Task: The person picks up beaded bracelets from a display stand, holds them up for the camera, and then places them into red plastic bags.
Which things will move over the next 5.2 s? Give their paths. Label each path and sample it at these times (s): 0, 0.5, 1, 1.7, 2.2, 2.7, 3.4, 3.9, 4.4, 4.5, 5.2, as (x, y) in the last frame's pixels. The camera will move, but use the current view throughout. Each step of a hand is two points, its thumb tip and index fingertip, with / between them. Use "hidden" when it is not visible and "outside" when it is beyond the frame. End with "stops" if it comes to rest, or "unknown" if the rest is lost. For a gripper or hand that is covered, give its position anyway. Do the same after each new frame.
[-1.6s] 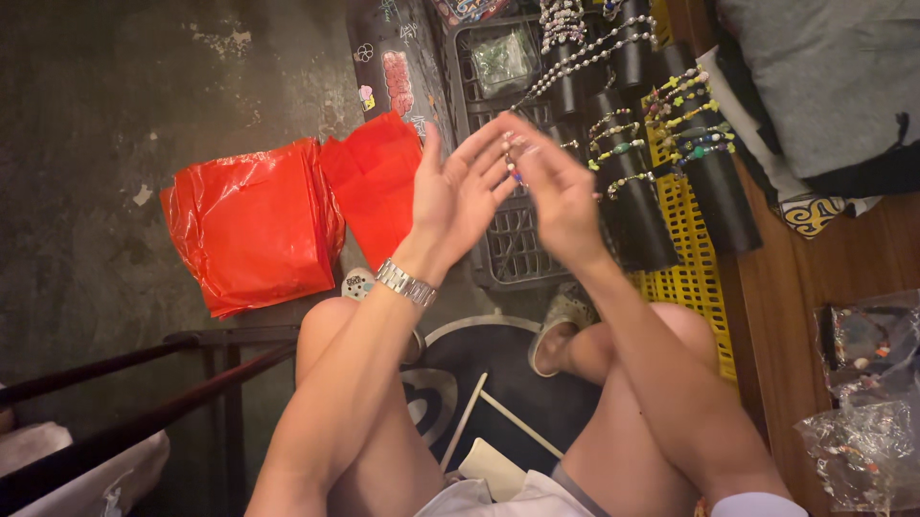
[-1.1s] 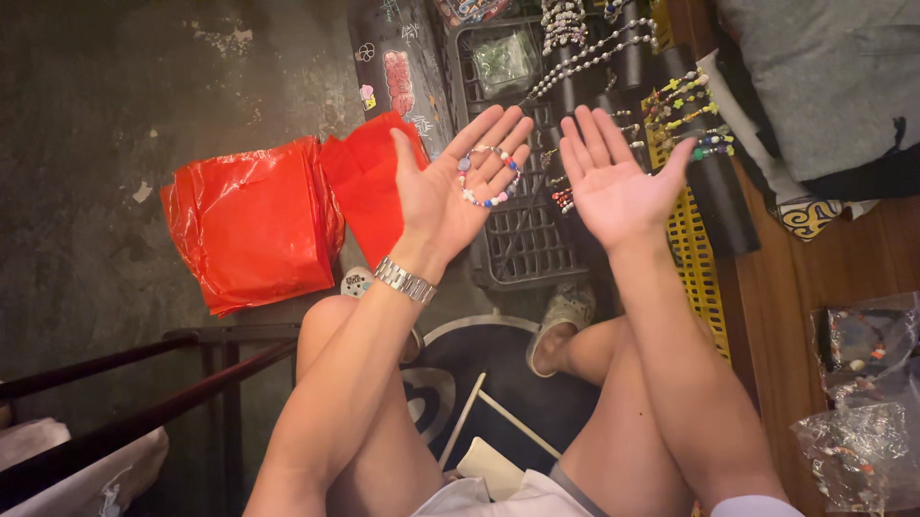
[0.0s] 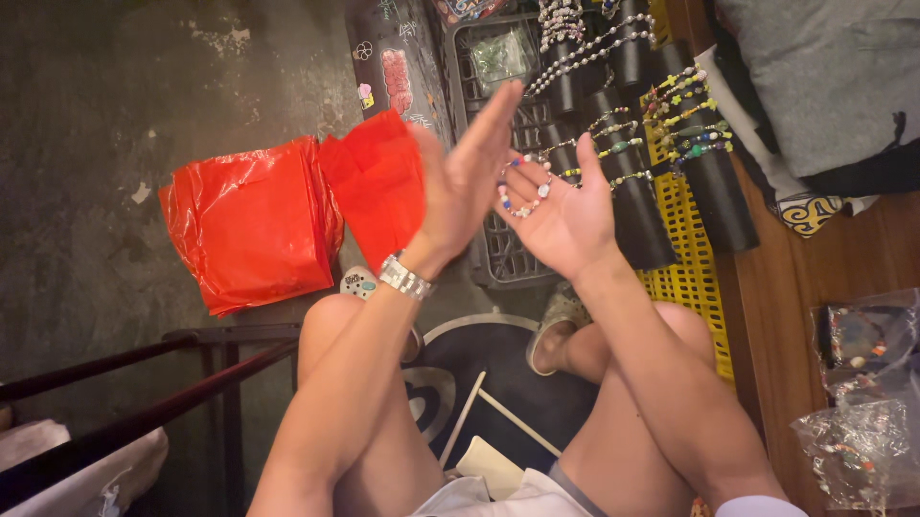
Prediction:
pink, blue and white beaded bracelet: (523, 185) (558, 172) (548, 170) (480, 183) (517, 174) (559, 180) (590, 175) (491, 190) hidden hidden hidden
red plastic bag: (377, 184) (377, 184) (377, 184) (354, 154) (358, 163) (584, 265) (536, 181) (486, 178) (488, 175) (460, 180) (380, 124)
left hand: (416, 130)/(511, 84) (358, 132)/(379, 133) (377, 184)/(361, 188) (364, 222)/(365, 219) (311, 193)/(319, 197) (370, 127)/(381, 133) (460, 156)/(469, 142) (536, 224)/(529, 179) (475, 161)/(483, 152) (420, 132)/(436, 133) (319, 128)/(331, 106)
right hand: (583, 132)/(514, 155) (602, 122)/(544, 135) (589, 124)/(532, 135) (513, 127)/(459, 160) (549, 122)/(494, 145) (603, 130)/(536, 143) (606, 149)/(572, 134) (501, 151)/(488, 154) (482, 146)/(456, 141) (470, 111)/(435, 128) (481, 181)/(488, 201)

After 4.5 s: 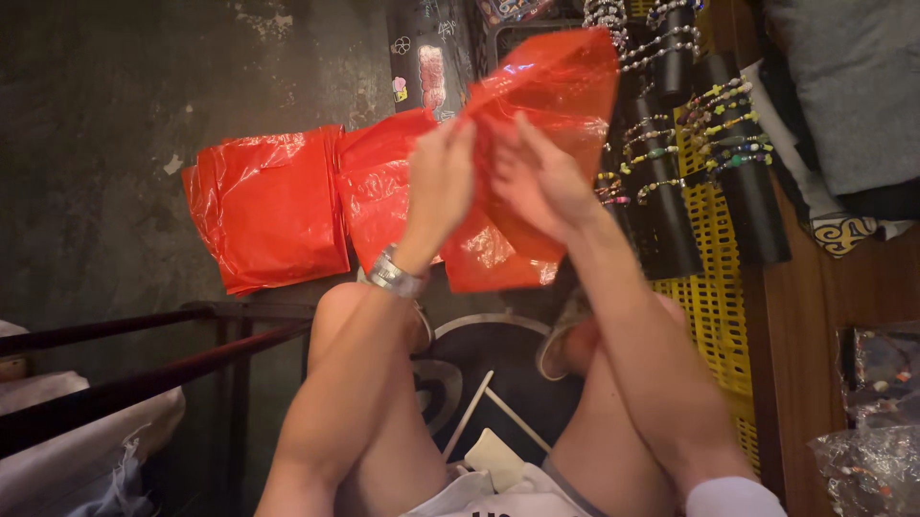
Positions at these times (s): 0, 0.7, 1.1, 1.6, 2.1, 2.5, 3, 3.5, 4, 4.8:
red plastic bag: (529, 158) (475, 86) (543, 116) (573, 131) (565, 139) (510, 128) (346, 77) (277, 170) (265, 199) (266, 208)
left hand: (466, 123)/(479, 126) (376, 109)/(384, 90) (414, 83)/(369, 84) (440, 101)/(405, 111) (436, 89)/(421, 82) (402, 89)/(366, 40) (271, 64)/(241, 35) (233, 182)/(225, 187) (200, 217)/(173, 230) (535, 162)/(530, 145)
right hand: (517, 107)/(481, 120) (519, 176)/(522, 197) (591, 154)/(597, 129) (667, 128)/(674, 99) (667, 126)/(686, 90) (620, 125)/(641, 77) (455, 83)/(468, 53) (338, 163)/(346, 144) (333, 187)/(350, 165) (545, 183)/(542, 157)

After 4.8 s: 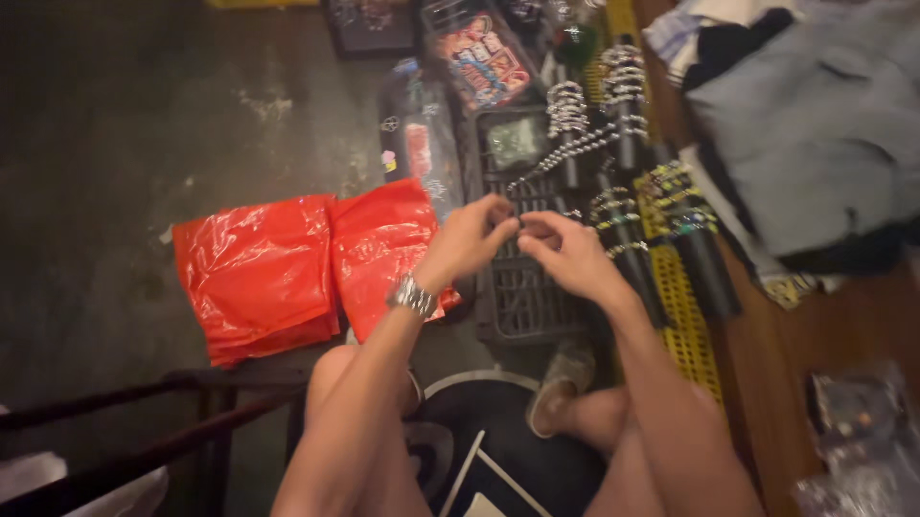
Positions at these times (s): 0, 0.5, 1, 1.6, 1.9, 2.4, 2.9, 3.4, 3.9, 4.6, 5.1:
multicolored bracelet with green and yellow charms: (690, 227) (690, 227) (690, 227) (690, 227) (690, 227) (690, 227) (690, 227) (690, 227) (696, 239) (723, 304) (717, 340)
left hand: (516, 225)/(511, 209) (520, 277)/(513, 260) (525, 270)/(522, 253) (507, 269)/(509, 254) (498, 268)/(497, 257) (508, 259)/(498, 249) (614, 261)/(607, 246) (673, 249)/(664, 237) (675, 253)/(670, 244) (704, 317)/(698, 305) (696, 329)/(691, 328)
right hand: (526, 243)/(522, 220) (533, 287)/(532, 263) (537, 255)/(527, 235) (528, 254)/(518, 243) (527, 250)/(517, 239) (550, 235)/(548, 225) (715, 230)/(733, 222) (728, 238)/(727, 221) (721, 239)/(719, 227) (745, 304)/(745, 300) (732, 345)/(729, 338)

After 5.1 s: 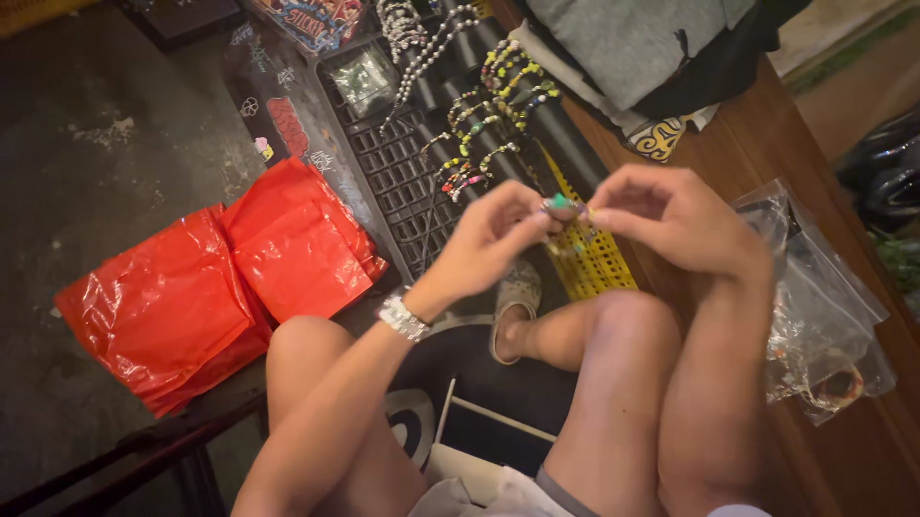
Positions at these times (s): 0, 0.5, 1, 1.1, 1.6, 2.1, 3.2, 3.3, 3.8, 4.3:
multicolored bracelet with green and yellow charms: (565, 223) (393, 155) (375, 148) (378, 148) (384, 151) (390, 152) (390, 144) (390, 144) (392, 150) (391, 157)
left hand: (548, 218)/(546, 218) (344, 149)/(370, 143) (334, 134)/(357, 131) (337, 134)/(360, 130) (359, 137)/(367, 128) (375, 142)/(379, 133) (354, 134)/(362, 124) (353, 133)/(359, 123) (364, 137)/(371, 128) (372, 142)/(375, 131)
right hand: (593, 221)/(590, 215) (429, 136)/(418, 129) (405, 126)/(394, 123) (407, 124)/(396, 121) (405, 136)/(397, 128) (394, 137)/(394, 135) (411, 124)/(410, 125) (412, 123)/(411, 124) (408, 126)/(405, 128) (406, 137)/(401, 128)

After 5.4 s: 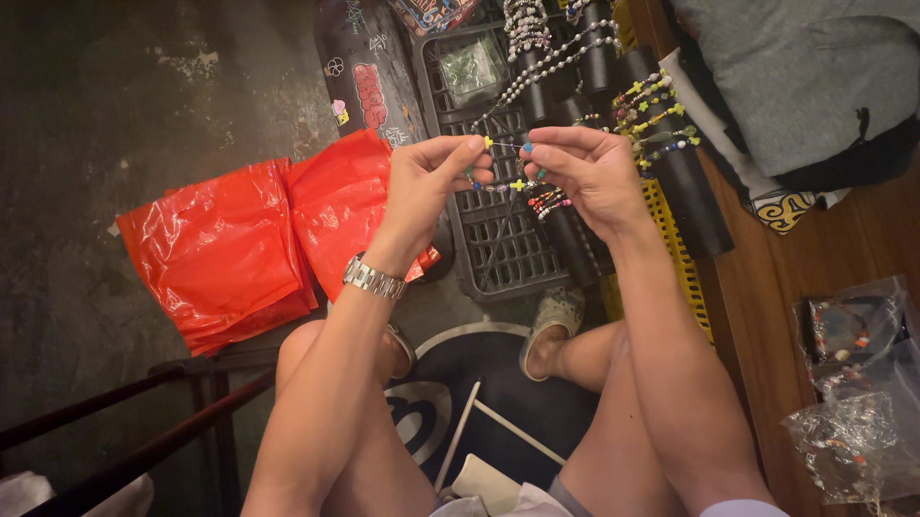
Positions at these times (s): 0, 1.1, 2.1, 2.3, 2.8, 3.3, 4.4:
left hand: (481, 141)/(486, 139) (458, 129)/(473, 121) (487, 143)/(491, 128) (508, 159)/(510, 144) (496, 162)/(489, 130) (473, 142)/(461, 119) (512, 158)/(510, 133)
right hand: (534, 154)/(533, 133) (534, 145)/(523, 141) (530, 143)/(518, 138) (516, 152)/(509, 147) (533, 138)/(521, 132) (543, 132)/(532, 131) (545, 122)/(494, 148)

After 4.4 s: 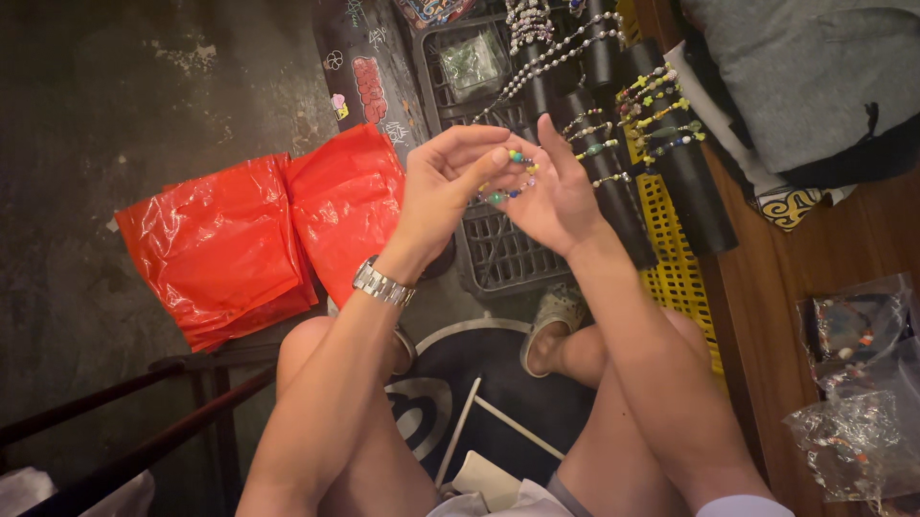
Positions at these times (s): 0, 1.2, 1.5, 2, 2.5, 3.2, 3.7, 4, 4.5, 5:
multicolored bracelet with green and yellow charms: (509, 175) (478, 156) (469, 148) (474, 150) (496, 160) (497, 156) (498, 160) (508, 164) (508, 155) (506, 141)
left hand: (514, 154)/(511, 128) (424, 118)/(497, 124) (449, 124)/(480, 106) (471, 136)/(477, 113) (486, 139)/(485, 129) (475, 135)/(475, 128) (489, 143)/(493, 131) (496, 155)/(503, 134) (429, 134)/(489, 112) (365, 121)/(470, 102)
right hand: (548, 117)/(495, 144) (532, 132)/(521, 84) (486, 152)/(496, 146) (486, 149)/(493, 135) (505, 141)/(506, 133) (515, 137)/(514, 137) (507, 136)/(505, 140) (570, 101)/(500, 119) (597, 106)/(498, 118) (626, 109)/(488, 94)

